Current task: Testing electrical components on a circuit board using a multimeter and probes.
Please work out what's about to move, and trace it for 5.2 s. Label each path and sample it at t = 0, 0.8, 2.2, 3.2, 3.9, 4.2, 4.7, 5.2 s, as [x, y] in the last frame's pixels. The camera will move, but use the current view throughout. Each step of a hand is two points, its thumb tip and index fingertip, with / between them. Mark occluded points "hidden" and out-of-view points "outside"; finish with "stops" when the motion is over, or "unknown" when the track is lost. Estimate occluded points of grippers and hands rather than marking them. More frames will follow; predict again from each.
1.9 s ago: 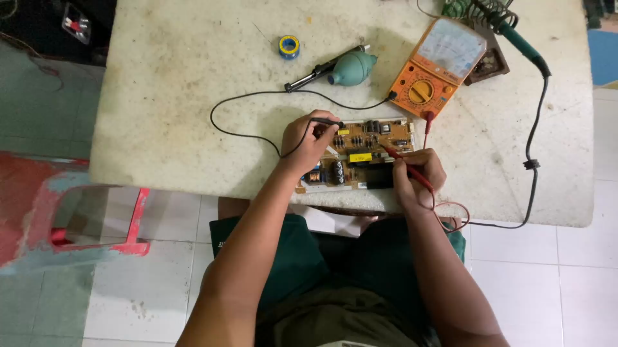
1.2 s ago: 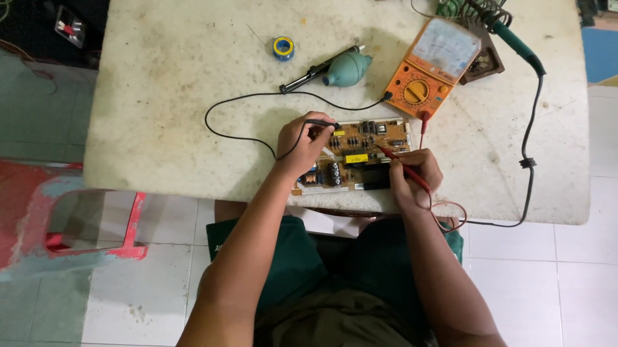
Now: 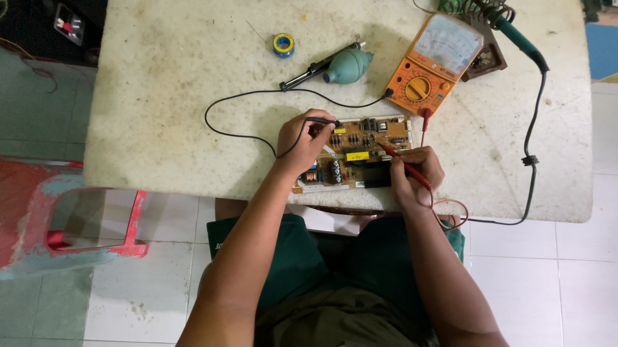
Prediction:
black multimeter probe: [323, 120] [322, 120] [305, 120] [309, 120] [304, 122] [312, 125] stops
left hand: [330, 122]/[332, 118] [331, 122]/[332, 118] [316, 127]/[318, 123] [317, 126]/[319, 124] [317, 129]/[318, 127] [320, 131]/[321, 128] stops
right hand: [399, 155]/[404, 160] [415, 158]/[416, 163] [407, 159]/[409, 163] stops

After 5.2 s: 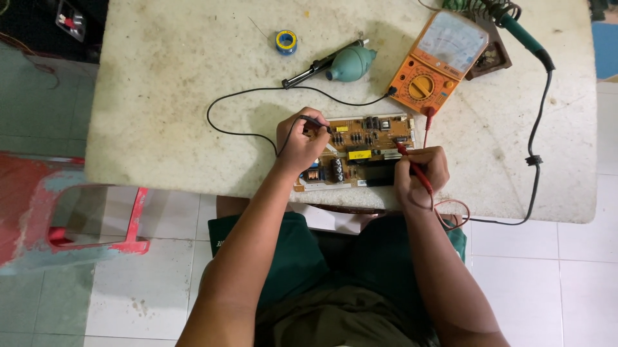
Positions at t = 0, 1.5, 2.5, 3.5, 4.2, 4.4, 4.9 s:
black multimeter probe: [315, 121] [314, 121] [314, 122] [330, 131] stops
left hand: [323, 128]/[326, 126] [323, 129]/[326, 126] [323, 128]/[326, 126] [339, 130]/[341, 127] stops
right hand: [410, 158]/[411, 163] [407, 160]/[410, 166] [396, 159]/[401, 164] [398, 159]/[402, 163] [398, 159]/[403, 164] [398, 159]/[403, 164] [401, 163]/[406, 167]

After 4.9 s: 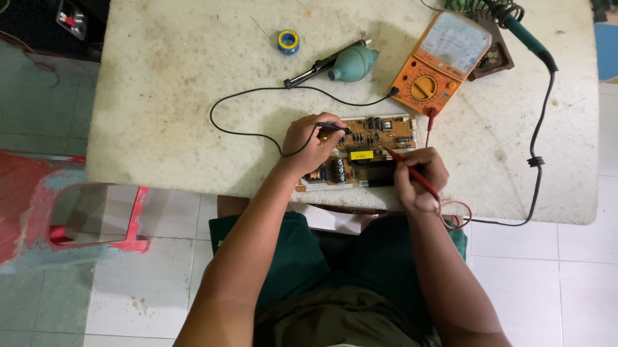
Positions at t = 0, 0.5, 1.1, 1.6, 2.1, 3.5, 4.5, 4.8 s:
red multimeter probe: [412, 171] [414, 179] [420, 168] [432, 153] [416, 147] [415, 147] [410, 151] [411, 151]
right hand: [403, 163]/[408, 167] [403, 167]/[407, 173] [409, 155]/[418, 163] [415, 147]/[439, 135] [401, 150]/[413, 130] [401, 151]/[404, 143] stops

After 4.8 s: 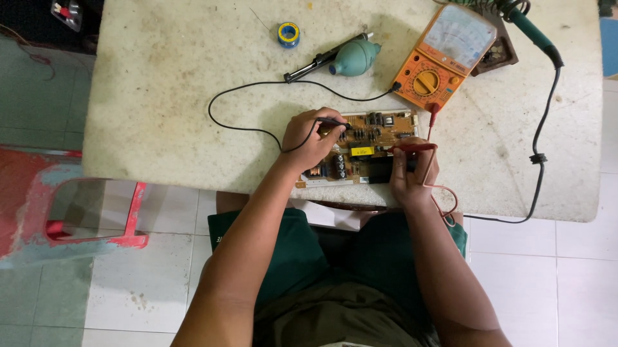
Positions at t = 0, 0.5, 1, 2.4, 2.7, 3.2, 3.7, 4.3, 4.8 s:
black multimeter probe: [332, 121] [332, 122] [332, 121] [353, 121] stops
red multimeter probe: [412, 147] [414, 146] [422, 146] [422, 146] [424, 144] [436, 153] [430, 148] stops
left hand: [343, 123]/[344, 119] [342, 122]/[344, 118] [343, 124]/[344, 120] [362, 125]/[361, 124] stops
right hand: [398, 147]/[402, 143] [398, 147]/[403, 142] [402, 145]/[410, 142] [401, 145]/[410, 142] [401, 144]/[410, 141] [415, 140]/[425, 144] [413, 140]/[421, 143] stops

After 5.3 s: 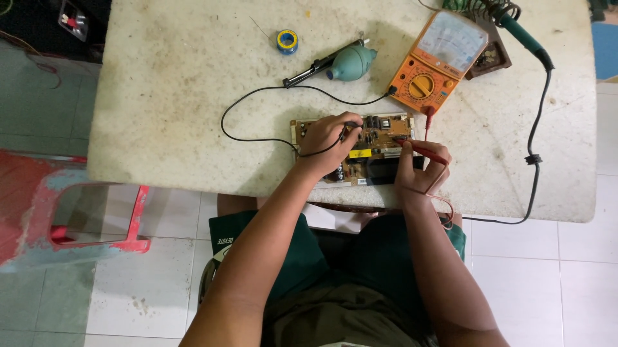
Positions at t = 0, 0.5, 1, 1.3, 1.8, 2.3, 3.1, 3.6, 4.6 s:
red multimeter probe: [423, 151] [422, 150] [423, 151] [441, 157] [435, 154] [435, 153] [435, 153] [436, 152] [454, 153]
right hand: [410, 143]/[416, 147] [411, 143]/[417, 148] [411, 141]/[417, 145] [426, 142]/[432, 149] [418, 142]/[424, 149] [418, 143]/[423, 149] [417, 143]/[423, 149] [417, 143]/[424, 148] [436, 141]/[446, 148]

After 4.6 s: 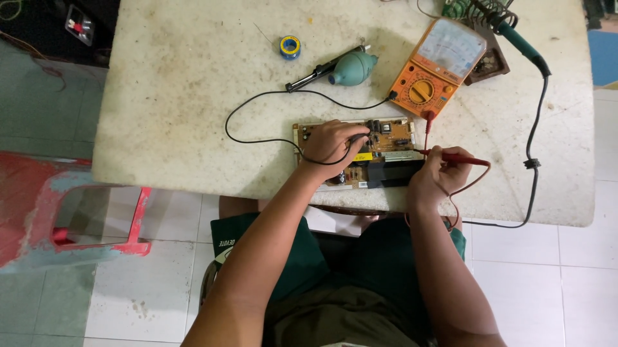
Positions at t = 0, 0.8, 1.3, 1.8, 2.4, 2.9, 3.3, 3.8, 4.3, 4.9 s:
black multimeter probe: [357, 137] [358, 136] [336, 118] [309, 131] [318, 131] stops
red multimeter probe: [454, 157] [452, 157] [452, 156] [452, 156] [451, 157] [451, 157] [452, 158] [426, 162] [415, 158] [413, 158]
left hand: [362, 134]/[370, 132] [361, 134]/[370, 130] [350, 122]/[352, 118] [320, 136]/[325, 135] [327, 133]/[330, 135] stops
right hand: [436, 146]/[446, 152] [437, 143]/[446, 150] [436, 143]/[445, 150] [435, 144]/[444, 150] [435, 144]/[444, 150] [434, 144]/[443, 150] [436, 145]/[447, 151] [410, 153]/[417, 155] [403, 155]/[408, 154] [402, 154]/[407, 153]

